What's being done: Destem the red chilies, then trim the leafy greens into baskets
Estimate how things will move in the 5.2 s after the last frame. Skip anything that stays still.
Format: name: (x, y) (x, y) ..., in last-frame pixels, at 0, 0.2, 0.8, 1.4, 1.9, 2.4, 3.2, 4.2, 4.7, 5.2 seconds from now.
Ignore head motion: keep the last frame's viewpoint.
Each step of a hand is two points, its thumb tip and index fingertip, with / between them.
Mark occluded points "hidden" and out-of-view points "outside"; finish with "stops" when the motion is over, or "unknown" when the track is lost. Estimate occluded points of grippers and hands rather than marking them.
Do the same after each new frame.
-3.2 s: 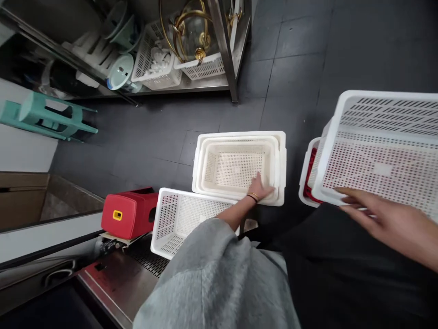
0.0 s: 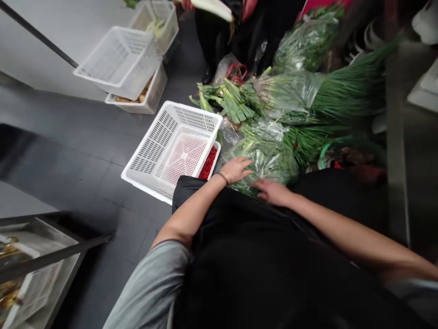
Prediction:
clear plastic bag of leafy greens: (261, 161) (260, 169) (264, 162) (275, 121) (257, 144) (254, 150) (257, 143) (252, 145) (251, 147) (248, 148)
right hand: (262, 194)/(256, 186) (257, 200)/(255, 198) (257, 168)/(257, 168) (275, 149)/(275, 149) (255, 162)/(256, 157) (267, 172)/(268, 167) (264, 159)/(262, 159) (226, 144)/(230, 142) (243, 152)/(244, 154) (241, 153)/(241, 156)

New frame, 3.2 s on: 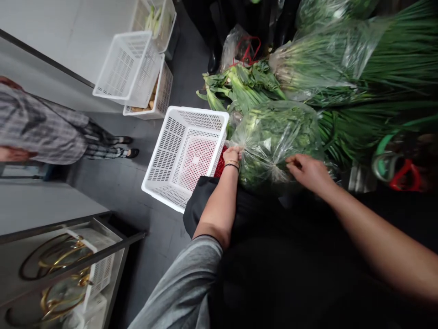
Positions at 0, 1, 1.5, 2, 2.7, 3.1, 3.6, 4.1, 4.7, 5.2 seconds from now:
clear plastic bag of leafy greens: (275, 144) (269, 147) (268, 148) (264, 150) (268, 148) (268, 148) (269, 148) stops
right hand: (286, 165)/(284, 163) (236, 147)/(241, 142) (259, 153)/(260, 155) (256, 155)/(257, 159) (259, 152)/(262, 155) (260, 155)/(263, 161) (251, 149)/(250, 152) (260, 155)/(263, 144) (273, 153)/(274, 152) (270, 190)/(273, 180)

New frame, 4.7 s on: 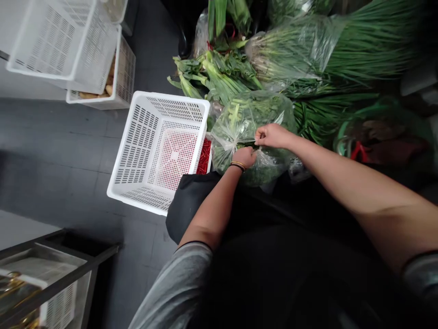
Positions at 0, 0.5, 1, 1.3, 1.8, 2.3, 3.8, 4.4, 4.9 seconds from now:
clear plastic bag of leafy greens: (253, 135) (256, 135) (256, 134) (260, 133) (255, 135) (251, 142) (248, 146) (250, 145) (252, 144)
red-handled scissors: (357, 152) (357, 152) (357, 152) (357, 152) (356, 144) hidden (283, 172) (281, 167) (278, 175)
left hand: (257, 155)/(255, 153) (260, 158)/(260, 159) (256, 157)/(256, 150) (257, 154)/(256, 150) (255, 161)/(253, 158) (256, 156)/(248, 156) (248, 157)/(248, 158) (249, 158)/(249, 159) (231, 160)/(231, 158)
right hand: (258, 143)/(258, 141) (257, 180)/(259, 170) (258, 169)/(261, 162) (268, 151)/(269, 146) (350, 151)/(356, 157) unknown

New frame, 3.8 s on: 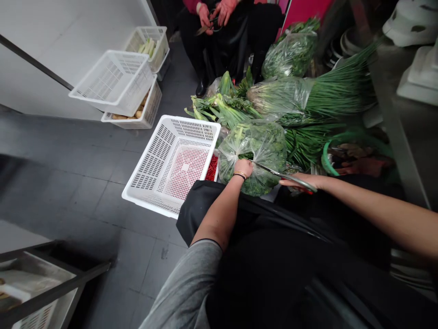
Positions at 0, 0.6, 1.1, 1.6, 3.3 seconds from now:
clear plastic bag of leafy greens: (252, 156) (253, 155) (255, 154) (257, 155) (257, 149)
left hand: (252, 165)/(252, 167) (253, 166)/(252, 168) (237, 167)/(237, 166) (236, 160)/(232, 158) (226, 162)/(227, 160)
right hand: (276, 185)/(289, 185) (274, 172)/(283, 182) (276, 179)/(279, 189) unknown

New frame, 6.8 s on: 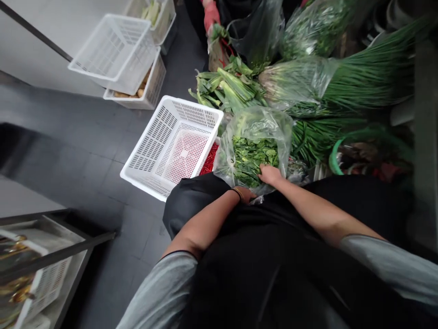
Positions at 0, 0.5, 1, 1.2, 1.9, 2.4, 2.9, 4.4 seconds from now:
clear plastic bag of leafy greens: (253, 151) (262, 154) stops
broccolini stalk: (259, 172) (244, 164) (271, 180) (266, 137) (279, 155) (269, 166) (283, 162) (273, 167)
left hand: (250, 204)/(257, 197) (246, 152)/(246, 154) (251, 159)/(251, 151) (261, 180)/(260, 180) (265, 186)/(259, 179) (274, 192)/(270, 187) (288, 190)/(278, 191) (266, 175)/(272, 200)
right hand: (259, 173)/(262, 168) (250, 171)/(250, 164) (260, 159)/(268, 166) (263, 170)/(267, 179) (258, 169)/(268, 183) (265, 162)/(271, 173) (273, 173)/(285, 182) (277, 187)/(274, 181)

